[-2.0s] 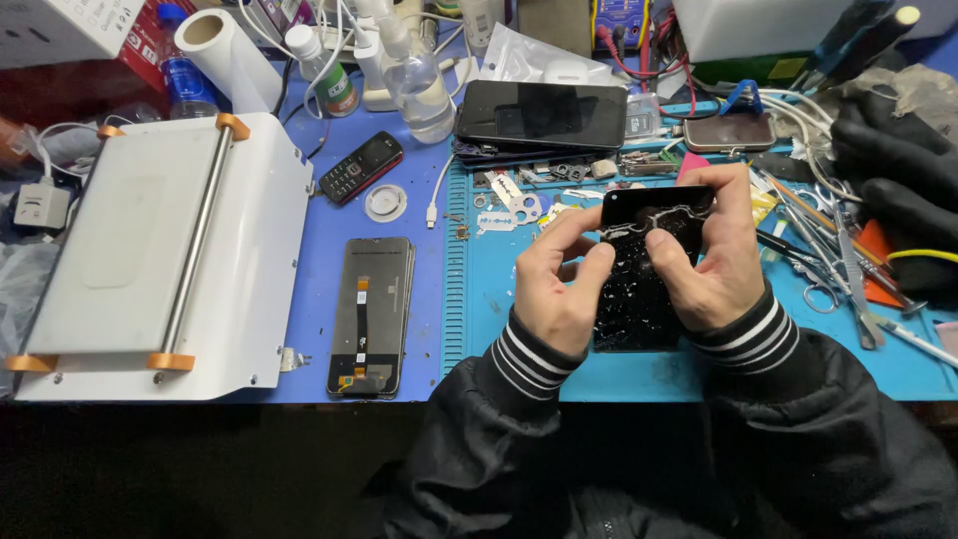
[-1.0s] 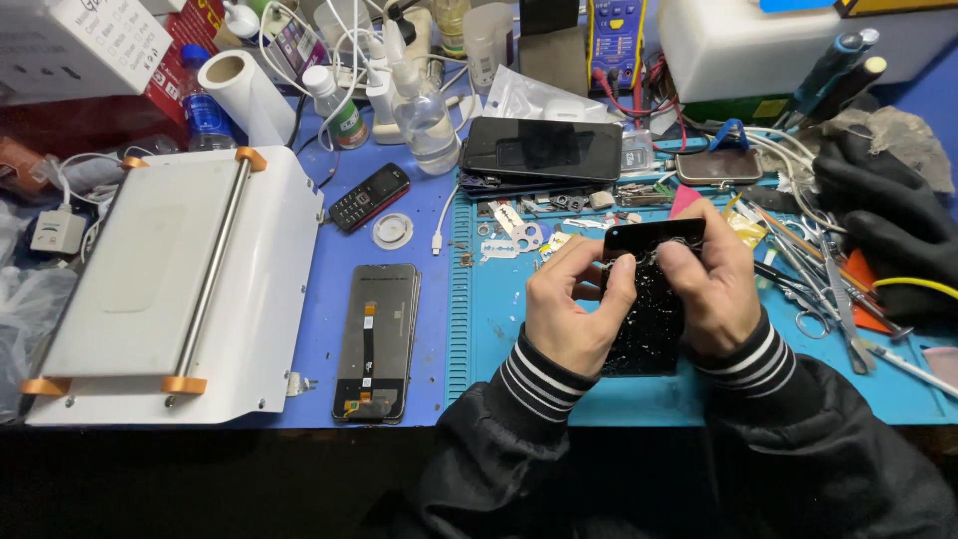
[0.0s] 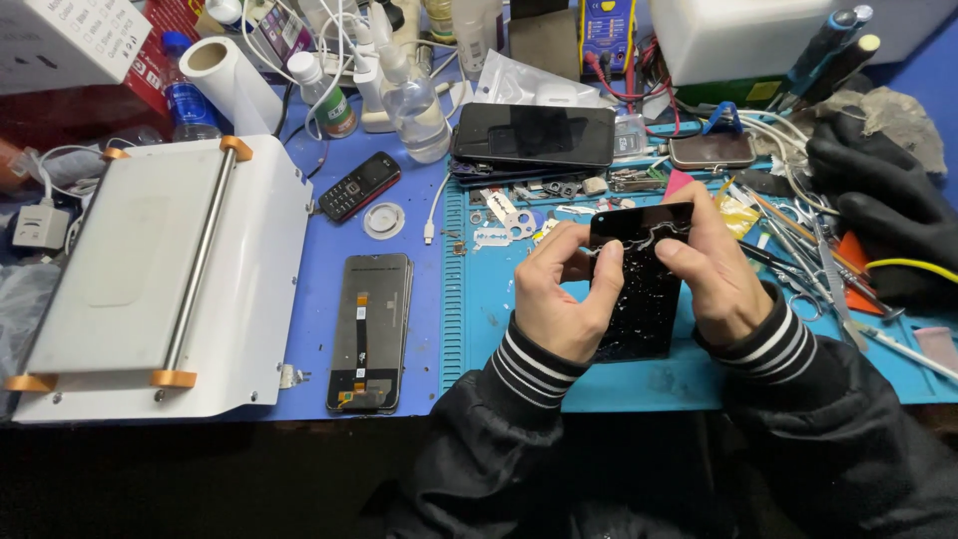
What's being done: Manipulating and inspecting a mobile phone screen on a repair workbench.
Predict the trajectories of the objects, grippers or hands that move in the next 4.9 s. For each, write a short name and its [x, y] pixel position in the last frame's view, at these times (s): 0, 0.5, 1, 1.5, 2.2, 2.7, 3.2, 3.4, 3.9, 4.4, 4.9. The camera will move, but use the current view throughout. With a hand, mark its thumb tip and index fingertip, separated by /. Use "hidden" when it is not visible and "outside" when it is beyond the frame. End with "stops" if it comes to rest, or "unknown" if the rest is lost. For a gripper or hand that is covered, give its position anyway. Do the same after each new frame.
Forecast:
left hand: [614, 243]/[618, 244] [614, 245]/[617, 248] [616, 243]/[620, 245] [618, 249]/[622, 250] [620, 245]/[623, 247] [616, 243]/[618, 249] [614, 244]/[618, 250] [613, 245]/[616, 248] [611, 249]/[607, 262] stops
right hand: [663, 235]/[662, 224] [655, 240]/[659, 231] [657, 239]/[662, 229] [657, 242]/[656, 226] [653, 214]/[654, 236] [663, 224]/[655, 233] [670, 220]/[655, 235] [638, 222]/[649, 230] [640, 223]/[650, 225] [648, 222]/[654, 226] [651, 226]/[654, 223]

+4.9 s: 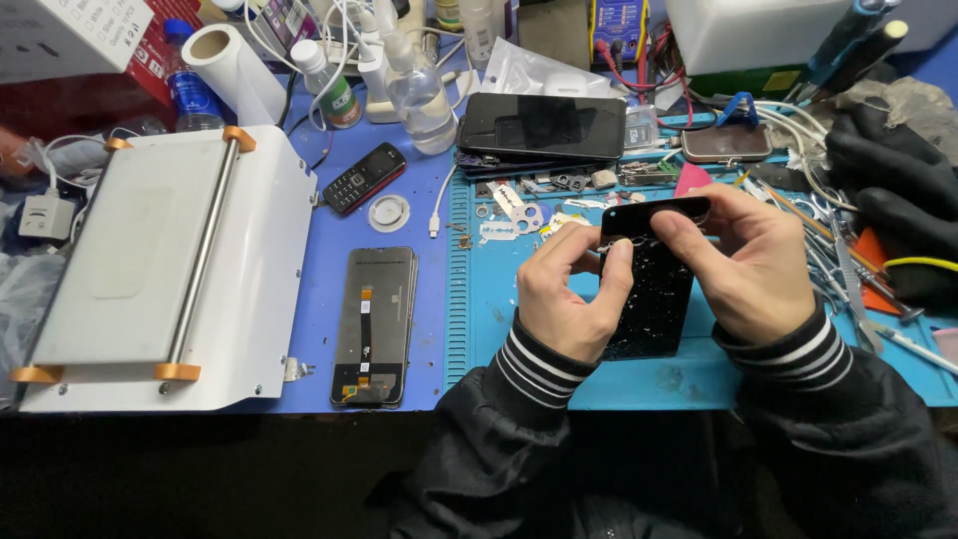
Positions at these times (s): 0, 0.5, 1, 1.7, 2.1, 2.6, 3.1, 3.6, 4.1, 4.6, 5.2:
right hand: [661, 220]/[663, 217] [664, 221]/[660, 224] [663, 221]/[664, 220] [680, 233]/[661, 220] [672, 221]/[660, 209] [677, 217]/[668, 221] [671, 212]/[667, 222] [670, 213]/[668, 216] [664, 210]/[669, 218] [656, 211]/[660, 214] [676, 225]/[669, 213]

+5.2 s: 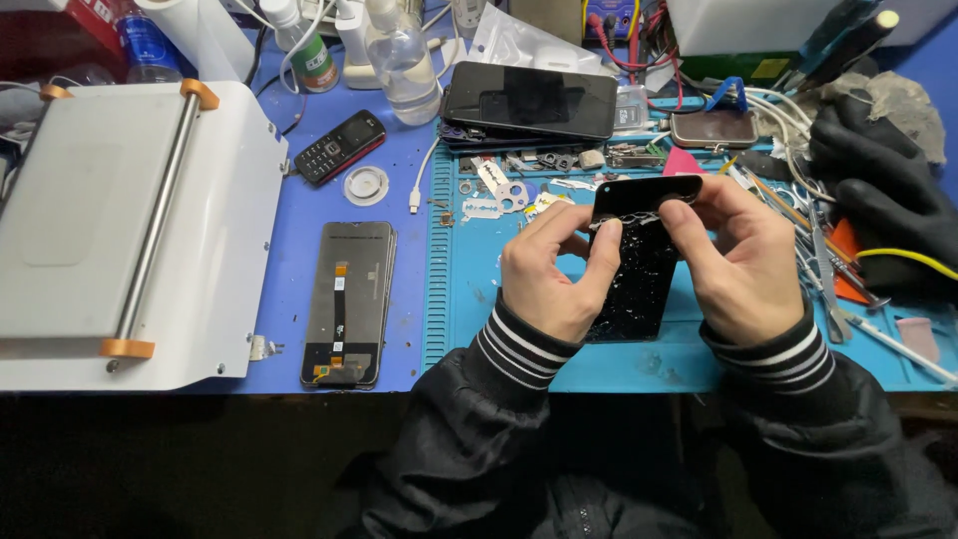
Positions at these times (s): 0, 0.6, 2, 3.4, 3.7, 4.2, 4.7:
right hand: [669, 205]/[662, 193] [677, 212]/[671, 197] [687, 199]/[679, 190] [690, 188]/[687, 191] [721, 200]/[697, 198] [716, 188]/[698, 220] [706, 199]/[692, 218]

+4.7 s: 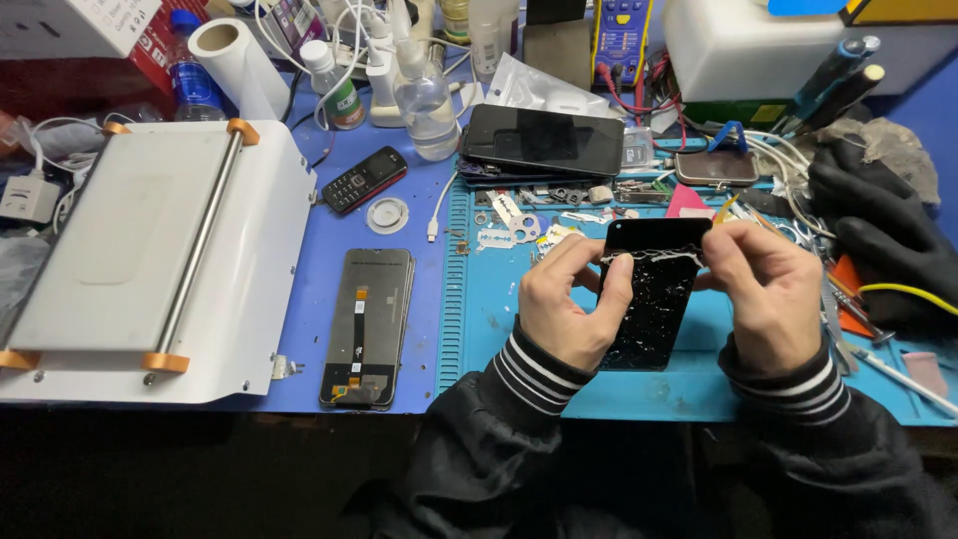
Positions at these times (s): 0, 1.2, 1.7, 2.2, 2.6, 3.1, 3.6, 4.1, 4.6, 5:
right hand: [711, 236]/[698, 253] [689, 241]/[685, 238] [697, 243]/[695, 241] [692, 239]/[690, 240] [717, 231]/[699, 252] [723, 232]/[700, 242] [712, 259]/[691, 242] [700, 264]/[688, 241] [696, 265]/[685, 246] [694, 260]/[690, 252]

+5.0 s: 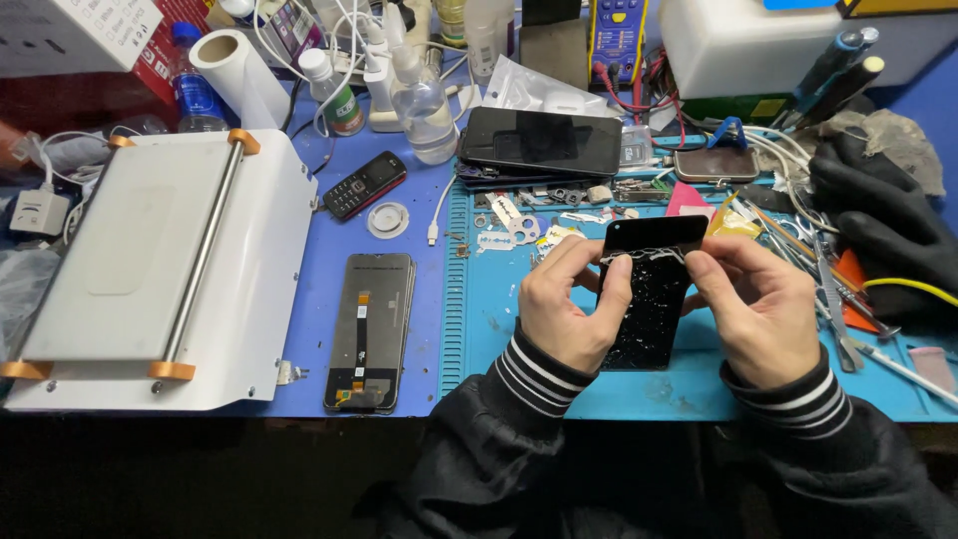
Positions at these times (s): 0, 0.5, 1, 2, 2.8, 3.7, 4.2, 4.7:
right hand: [692, 261]/[688, 253] [693, 261]/[693, 250] [691, 252]/[694, 247] [689, 231]/[690, 252] [674, 263]/[675, 248] [733, 232]/[688, 248] [714, 257]/[697, 253] [699, 277]/[691, 262]

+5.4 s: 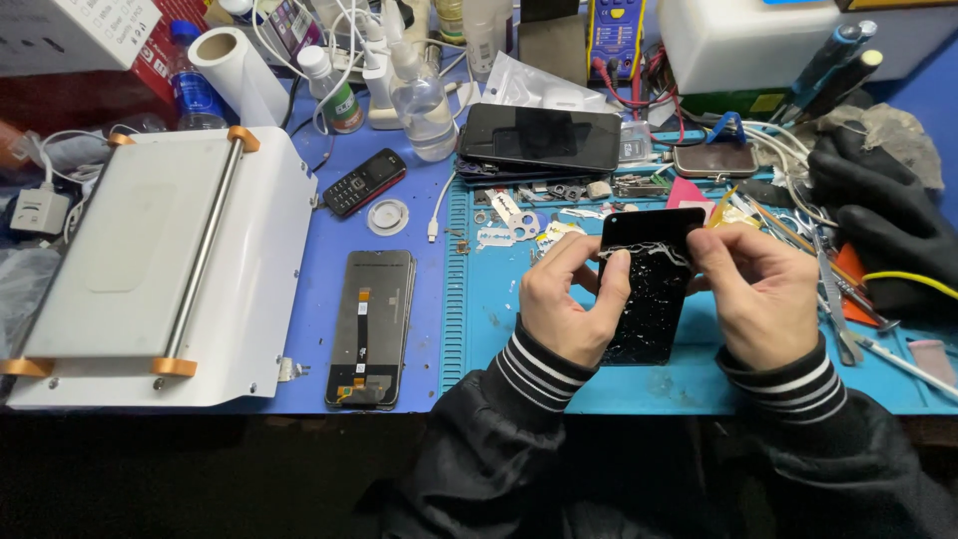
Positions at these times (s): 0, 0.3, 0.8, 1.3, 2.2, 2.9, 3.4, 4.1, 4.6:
right hand: [695, 235]/[689, 254] [681, 282]/[683, 262] [686, 266]/[683, 261] [689, 264]/[683, 251] [685, 231]/[671, 249] [670, 250]/[658, 229] [672, 240]/[656, 226] [663, 260]/[650, 253] [674, 255]/[658, 240]

